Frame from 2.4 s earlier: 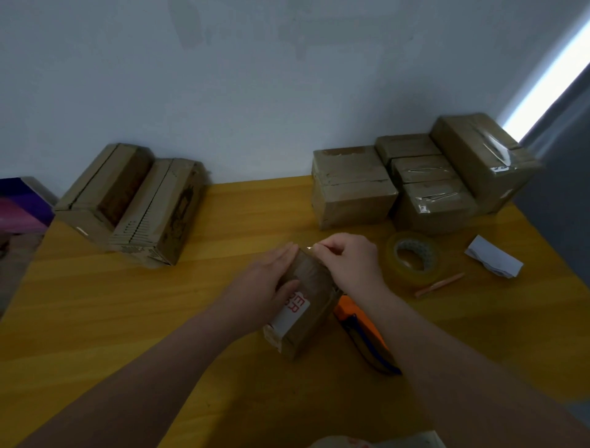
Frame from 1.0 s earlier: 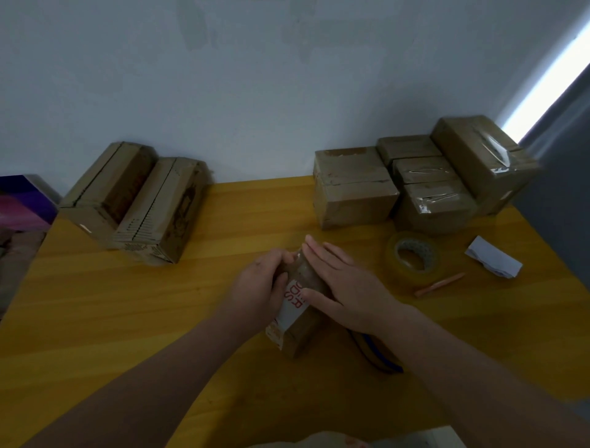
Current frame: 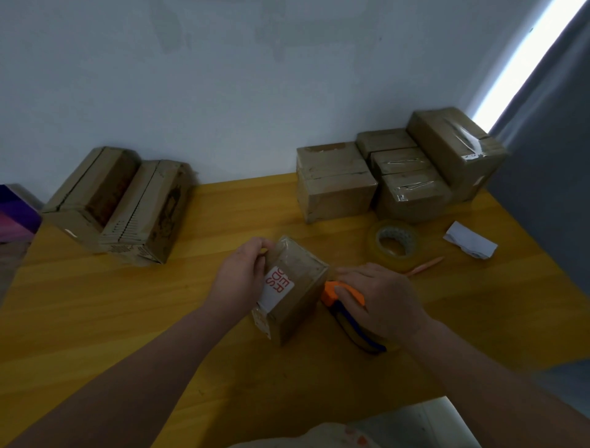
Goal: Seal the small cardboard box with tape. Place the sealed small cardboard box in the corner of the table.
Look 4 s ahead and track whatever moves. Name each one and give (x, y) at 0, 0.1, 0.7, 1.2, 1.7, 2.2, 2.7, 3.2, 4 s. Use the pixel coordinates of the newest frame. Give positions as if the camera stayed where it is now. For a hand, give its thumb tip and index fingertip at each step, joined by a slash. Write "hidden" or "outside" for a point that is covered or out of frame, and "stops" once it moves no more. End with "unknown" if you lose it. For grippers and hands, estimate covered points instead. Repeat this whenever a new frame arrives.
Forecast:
small cardboard box with red-and-white label: (289, 289) (288, 289) (276, 283) (258, 247) (288, 234) (339, 217) (353, 212) (349, 217) (349, 217)
long cardboard box with black print: (149, 212) (149, 212) (149, 212) (149, 212) (149, 212) (149, 212) (149, 212) (145, 203) (237, 248)
orange and blue tape dispenser: (355, 316) (355, 316) (355, 316) (355, 316) (355, 316) (355, 316) (355, 316) (355, 316) (347, 305)
left hand: (262, 253)/(274, 247) (263, 253)/(273, 241) (249, 245)/(254, 246) (232, 218)/(241, 238) (265, 209)/(260, 211) (288, 212)/(287, 213) (260, 216)/(259, 216) (154, 231)/(124, 218) (213, 291)/(210, 238)
right hand: (334, 285)/(336, 276) (327, 277)/(322, 246) (306, 273)/(309, 247) (270, 275)/(272, 207) (295, 250)/(277, 186) (324, 227)/(297, 194) (322, 235)/(304, 194) (243, 245)/(243, 218) (326, 304)/(339, 282)

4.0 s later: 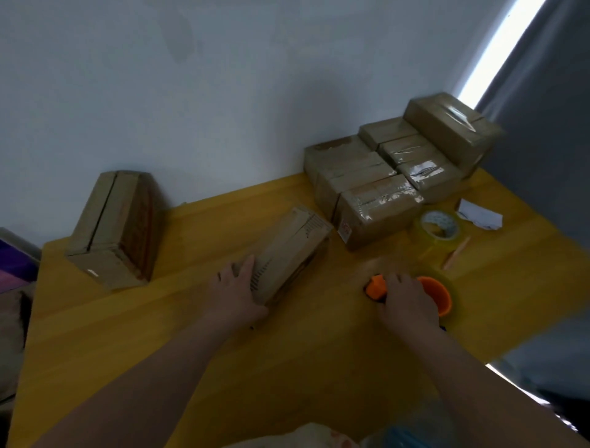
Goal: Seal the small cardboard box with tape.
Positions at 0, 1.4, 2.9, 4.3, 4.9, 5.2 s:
long cardboard box with black print: (284, 259) (325, 341) (321, 359) (321, 359) (309, 350) (314, 354)
orange and blue tape dispenser: (411, 296) (360, 306) (356, 312) (311, 318) stops
left hand: (268, 306)/(250, 253) (268, 340)/(294, 294) (282, 300)/(291, 288) (237, 291)/(232, 312) (243, 297)/(247, 282) (283, 336)/(254, 275)
right hand: (380, 297)/(386, 274) (358, 267)/(346, 267) (362, 337)/(354, 265) (317, 323)/(297, 274) (316, 328)/(296, 280) (310, 329)/(297, 281)

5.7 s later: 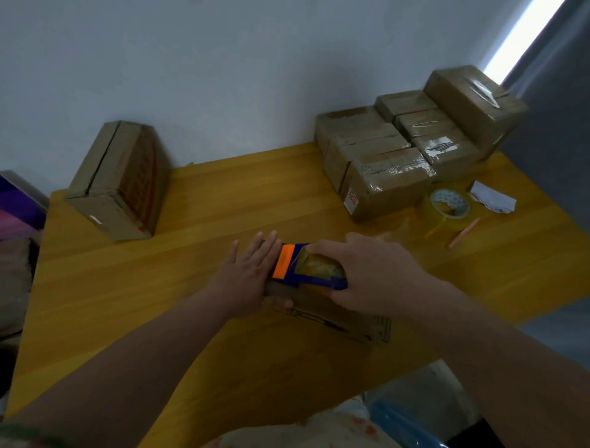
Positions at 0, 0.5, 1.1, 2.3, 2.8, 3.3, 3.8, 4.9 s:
long cardboard box with black print: (321, 301) (329, 297) (321, 280) (281, 258) (275, 256) (269, 249) (256, 240) (253, 241)
orange and blue tape dispenser: (315, 266) (348, 279) (334, 259) (345, 271) (359, 278) (357, 292) (354, 288) (355, 294)
left hand: (293, 302)/(278, 237) (313, 310)/(295, 246) (305, 289)/(302, 233) (304, 295)/(288, 233) (304, 297)/(290, 233) (323, 311)/(314, 248) (301, 297)/(302, 241) (296, 296)/(305, 245)
right hand: (317, 283)/(302, 237) (347, 290)/(333, 246) (333, 269)/(321, 225) (348, 291)/(341, 244) (360, 299)/(353, 250) (359, 314)/(355, 265) (360, 319)/(353, 262) (347, 295)/(341, 278)

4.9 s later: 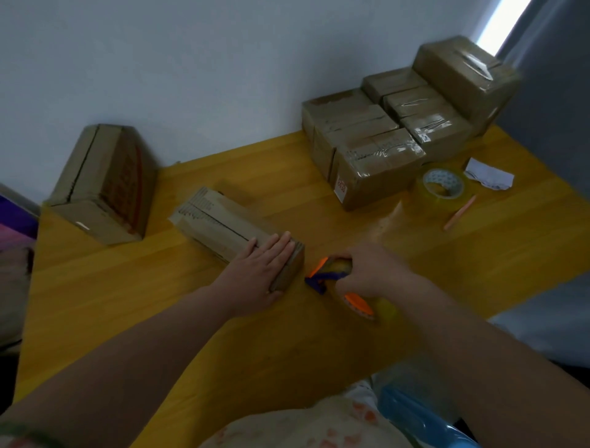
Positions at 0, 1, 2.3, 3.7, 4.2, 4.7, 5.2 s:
long cardboard box with black print: (237, 236) (278, 231) (273, 231) (273, 231) (273, 229) stops
orange and blue tape dispenser: (345, 284) (365, 260) (351, 271) (336, 286) (325, 291) (321, 294) (332, 295)
left hand: (286, 288)/(292, 237) (276, 276)/(307, 249) (226, 251)/(225, 267) (237, 270)/(237, 282) (243, 272)/(229, 239) (275, 308)/(278, 254) (280, 318)/(277, 254)
right hand: (336, 285)/(330, 268) (360, 278)/(383, 250) (357, 302)/(347, 243) (342, 313)/(335, 260) (334, 317)/(330, 267) (328, 320)/(323, 265) (349, 326)/(332, 260)

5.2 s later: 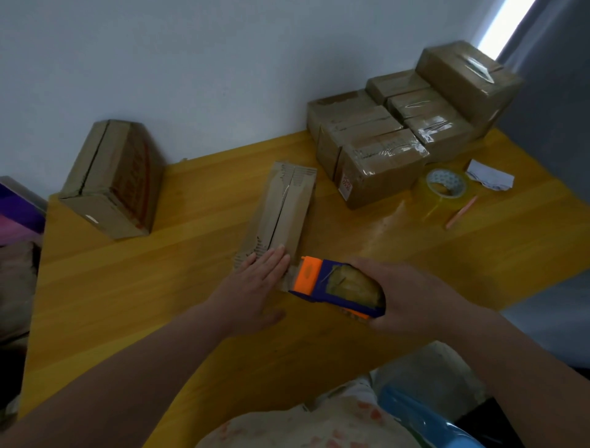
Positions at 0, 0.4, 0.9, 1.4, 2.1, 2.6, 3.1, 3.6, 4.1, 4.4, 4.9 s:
long cardboard box with black print: (277, 224) (278, 224) (281, 223) (279, 226) (277, 215) (293, 253) (301, 248) (299, 248) (299, 249) (304, 251) (304, 252)
orange and blue tape dispenser: (342, 287) (336, 288) (333, 290) (358, 318) (376, 263) (383, 283) stops
left hand: (289, 310)/(287, 248) (289, 308)/(289, 250) (268, 290)/(288, 247) (261, 280)/(290, 246) (267, 174)/(272, 180) (313, 180)/(322, 153) (320, 251)/(326, 208) (326, 258)/(324, 212) (321, 251)/(324, 218) (304, 224)/(309, 213) (306, 220)/(291, 167)
right hand: (357, 318)/(340, 254) (348, 310)/(333, 267) (338, 298)/(325, 266) (346, 308)/(348, 282) (383, 274)/(367, 243) (331, 233)/(316, 206) (346, 228)/(325, 215) (331, 217)/(327, 205) (343, 198)/(344, 233) (361, 175)/(339, 210) (315, 174)/(312, 178)

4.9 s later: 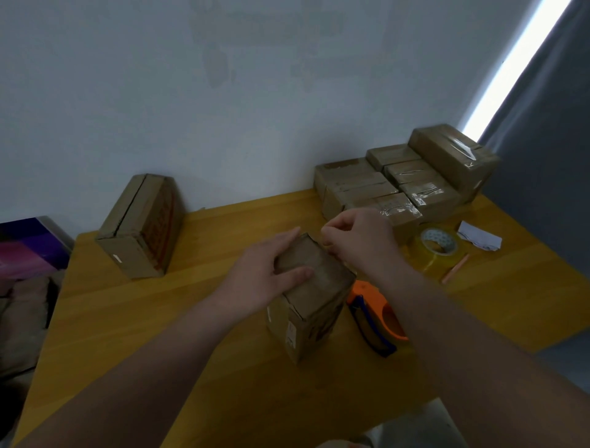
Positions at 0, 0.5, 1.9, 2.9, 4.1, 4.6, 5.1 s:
long cardboard box with black print: (309, 297) (309, 297) (309, 294) (313, 296) (297, 278) (288, 292) (286, 293)
left hand: (314, 268)/(302, 223) (308, 264)/(314, 223) (285, 247)/(291, 240) (283, 243)/(296, 240) (254, 233)/(270, 232) (273, 310)/(241, 233) (295, 324)/(287, 262)
right hand: (321, 230)/(319, 233) (332, 221)/(322, 233) (311, 228)/(309, 242) (326, 259)/(316, 230) (315, 277)/(312, 247) (315, 301)/(308, 278) (377, 327)/(384, 300)

